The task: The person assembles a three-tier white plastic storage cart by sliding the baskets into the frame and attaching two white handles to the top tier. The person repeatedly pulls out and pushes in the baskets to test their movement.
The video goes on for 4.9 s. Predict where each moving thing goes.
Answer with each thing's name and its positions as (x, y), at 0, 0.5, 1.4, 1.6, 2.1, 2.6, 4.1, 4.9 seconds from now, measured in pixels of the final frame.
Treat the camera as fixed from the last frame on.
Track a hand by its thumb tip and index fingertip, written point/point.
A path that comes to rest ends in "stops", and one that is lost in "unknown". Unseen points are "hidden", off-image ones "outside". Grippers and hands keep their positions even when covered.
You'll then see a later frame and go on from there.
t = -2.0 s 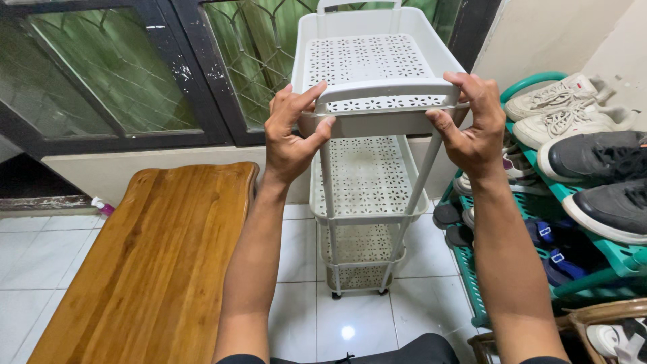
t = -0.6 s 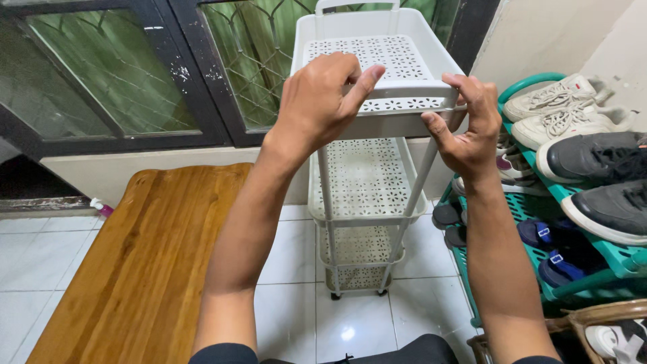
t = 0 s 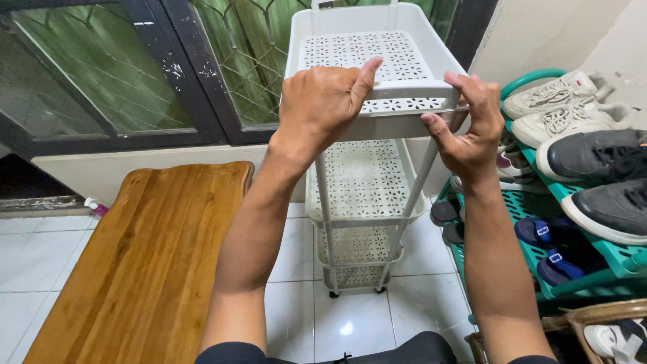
white plastic tiered storage cart: (362, 150) (363, 148) (361, 148) (362, 147) (360, 150) (368, 158) stops
left hand: (379, 66)/(359, 94) (398, 92)/(345, 103) (374, 67)/(347, 98) (369, 64)/(346, 97) (366, 64)/(345, 96) (374, 61)/(357, 89) (365, 67)/(343, 100) (357, 73)/(341, 97)
right hand: (419, 116)/(451, 78) (419, 116)/(451, 82) (417, 117)/(450, 75) (420, 114)/(449, 75) (435, 105)/(450, 79) (451, 92)/(459, 86) (465, 97)/(454, 98) (458, 98)/(452, 96)

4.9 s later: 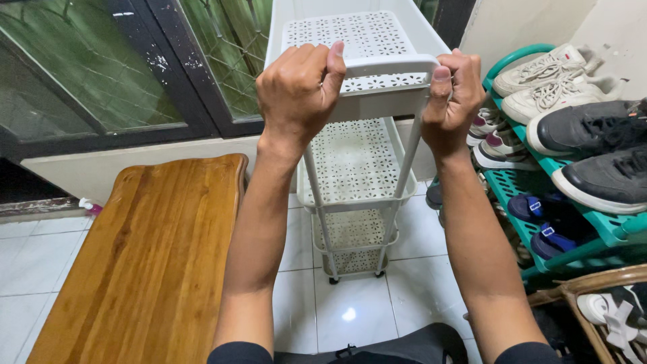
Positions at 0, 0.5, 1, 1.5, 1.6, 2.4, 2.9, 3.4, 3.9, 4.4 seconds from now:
white plastic tiered storage cart: (354, 138) (352, 141) (353, 139) (350, 141) (346, 141) (340, 138) (338, 143) (333, 145) (340, 145) (347, 140)
left hand: (338, 45)/(324, 72) (323, 185)/(290, 163) (323, 188)/(324, 183) (316, 185)/(317, 181) (312, 183)/(313, 179) (286, 164)/(282, 152) (345, 216)/(315, 197) (363, 215)/(336, 200) (347, 218)/(323, 202) (316, 196)/(301, 178)
right hand: (441, 66)/(436, 67) (407, 154)/(423, 135) (401, 163)/(397, 142) (404, 165)/(398, 151) (400, 173)/(400, 151) (371, 181)/(387, 163) (396, 155)/(400, 141) (393, 147)/(390, 143) (391, 160)/(391, 155) (362, 184)/(369, 176)

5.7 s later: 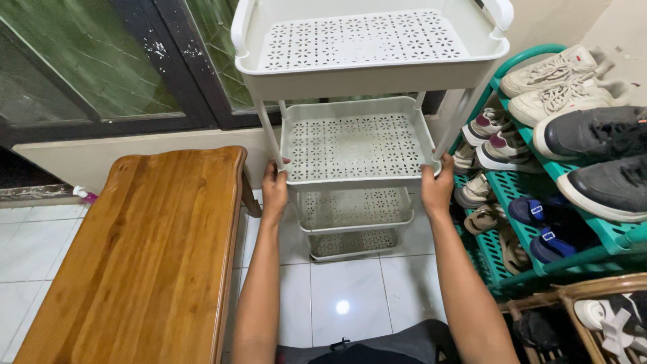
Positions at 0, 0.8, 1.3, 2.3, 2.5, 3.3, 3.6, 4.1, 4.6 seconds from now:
left hand: (284, 172)/(288, 162) (284, 173)/(287, 163) (267, 121)/(246, 101) (260, 66)/(250, 46) (258, 65)/(249, 43) stops
right hand: (425, 166)/(436, 150) (425, 167)/(434, 152) (473, 102)/(483, 88) (508, 51)/(493, 19) (508, 52)/(493, 20) (504, 56)/(496, 16) (502, 60)/(499, 17) (507, 52)/(495, 20) (503, 53)/(497, 19)

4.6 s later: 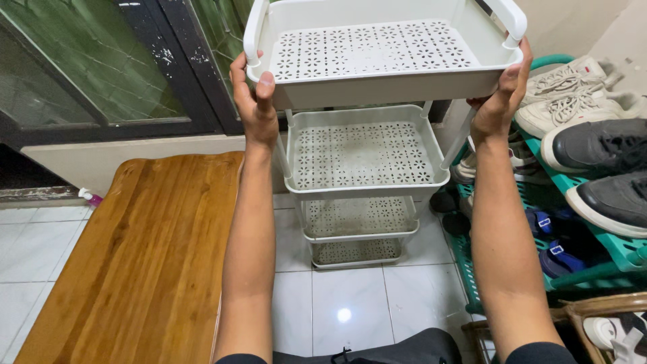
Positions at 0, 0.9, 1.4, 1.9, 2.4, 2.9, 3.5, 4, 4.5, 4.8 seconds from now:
left hand: (267, 79)/(258, 52) (267, 79)/(256, 51) (266, 79)/(256, 52) (268, 82)/(256, 54) (269, 81)/(258, 53) (246, 85)/(246, 46) (266, 14)/outside (275, 15)/outside stops
right hand: (518, 69)/(510, 33) (524, 72)/(512, 33) (523, 69)/(511, 33) (522, 66)/(506, 42) (526, 69)/(509, 39) (525, 73)/(511, 35) (516, 71)/(511, 35) (519, 73)/(514, 36) outside (479, 5)/(474, 3)

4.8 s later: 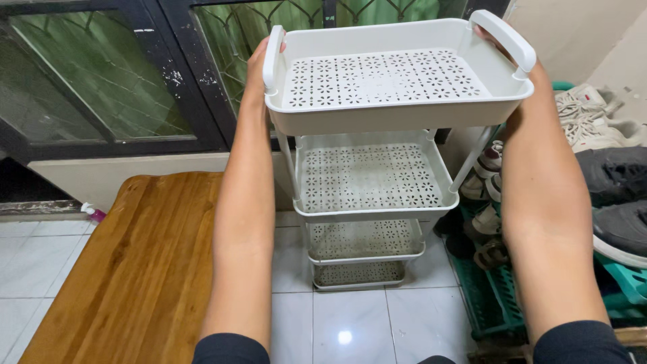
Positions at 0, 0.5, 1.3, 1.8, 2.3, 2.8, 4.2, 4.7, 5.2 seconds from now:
left hand: (283, 42)/(284, 31) (285, 42)/(285, 32) (279, 43)/(285, 40) (280, 43)/(289, 42) (276, 42)/(289, 45) (278, 95)/(294, 91) (302, 199)/(304, 191) (300, 203)/(300, 184) (305, 212)/(291, 189)
right hand: (485, 39)/(479, 37) (472, 40)/(466, 41) (510, 20)/(499, 26) (394, 120)/(420, 85) (382, 117)/(419, 89) (386, 118)/(420, 90) (414, 170)/(441, 154) (438, 195)/(452, 180) (439, 201)/(446, 182)

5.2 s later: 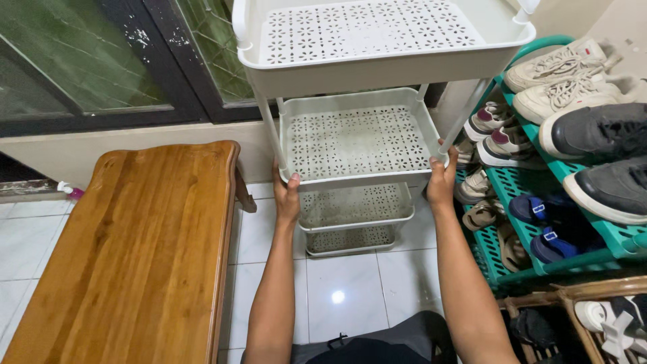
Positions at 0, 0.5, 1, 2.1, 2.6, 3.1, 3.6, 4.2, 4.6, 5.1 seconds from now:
left hand: (297, 178)/(281, 155) (336, 190)/(313, 173) (354, 179)/(354, 177) (370, 179)/(371, 176) (364, 180)/(369, 176) (402, 179)/(401, 179) (400, 178)/(402, 175) (331, 185)/(331, 179) (338, 195)/(326, 177) (278, 170)/(288, 165)

